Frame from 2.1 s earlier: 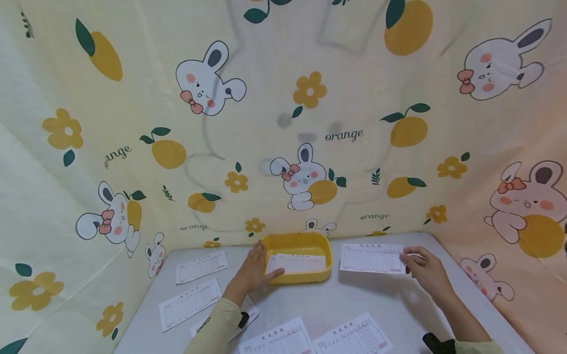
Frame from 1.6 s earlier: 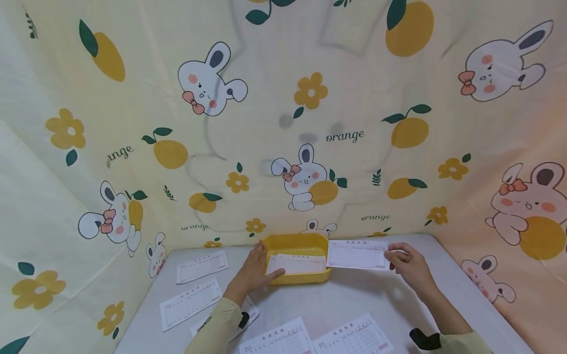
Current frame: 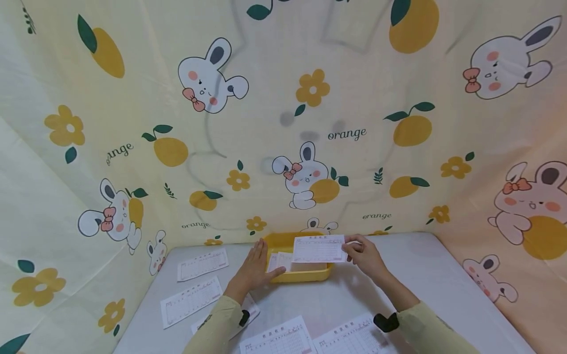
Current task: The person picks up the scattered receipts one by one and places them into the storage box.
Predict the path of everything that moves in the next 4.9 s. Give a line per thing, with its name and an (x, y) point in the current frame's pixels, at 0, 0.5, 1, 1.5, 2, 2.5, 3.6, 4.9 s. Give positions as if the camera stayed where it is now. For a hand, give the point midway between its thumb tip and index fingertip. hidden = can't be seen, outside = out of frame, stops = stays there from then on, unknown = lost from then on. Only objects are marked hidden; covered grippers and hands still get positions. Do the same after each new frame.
white printed paper receipt: (319, 249) (312, 249) (305, 251) (303, 250) (301, 250) (300, 251) (297, 262) (297, 262)
right hand: (348, 244) (341, 243) (334, 243) (330, 242) (327, 242) (326, 244) (327, 245) (348, 252)

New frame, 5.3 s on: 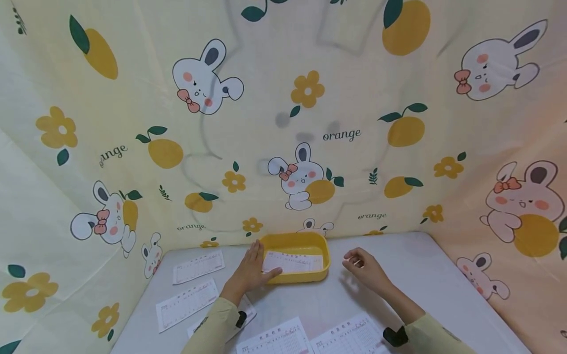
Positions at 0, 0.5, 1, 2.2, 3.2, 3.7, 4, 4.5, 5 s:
white printed paper receipt: (348, 339) (348, 339) (348, 339) (348, 339) (350, 335) (348, 333) (348, 328) (350, 316) (349, 296)
right hand: (350, 260) (354, 277) (361, 295) (370, 323) (374, 321) (373, 314) (374, 310) (376, 298) (377, 283)

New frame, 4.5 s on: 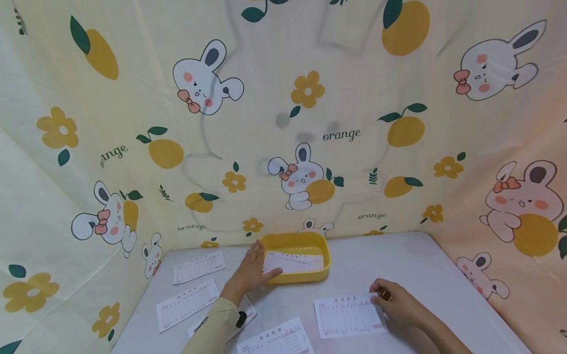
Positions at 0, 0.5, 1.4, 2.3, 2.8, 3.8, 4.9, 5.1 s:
white printed paper receipt: (350, 316) (349, 295) (356, 287) (345, 269) (336, 262) (320, 252) (301, 256) (298, 258)
right hand: (376, 298) (377, 282) (382, 269) (373, 255) (363, 248) (347, 239) (325, 243) (324, 244)

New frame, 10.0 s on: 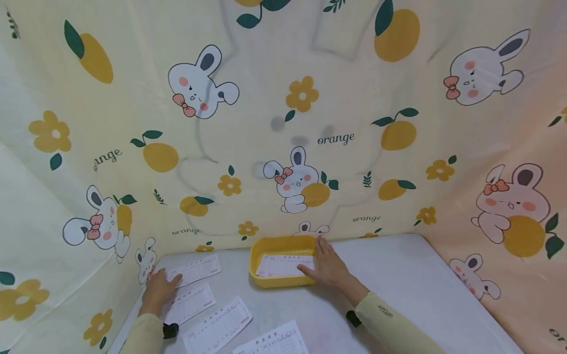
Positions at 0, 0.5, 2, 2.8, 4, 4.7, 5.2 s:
white printed paper receipt: (194, 269) (194, 269) (192, 268) (192, 264) (201, 260) (221, 253) (234, 249)
left hand: (177, 273) (176, 278) (177, 276) (171, 267) (180, 262) (199, 254) (213, 250)

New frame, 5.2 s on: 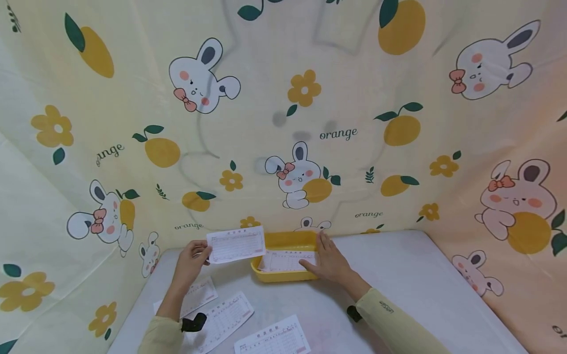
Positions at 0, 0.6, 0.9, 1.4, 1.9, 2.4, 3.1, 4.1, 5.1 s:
white printed paper receipt: (236, 245) (254, 244) (263, 246) (272, 248) (280, 250) (285, 252) (288, 254) (287, 261) (287, 261)
left hand: (215, 245) (235, 245) (244, 245) (254, 246) (262, 247) (267, 248) (271, 249) (256, 254) (213, 271)

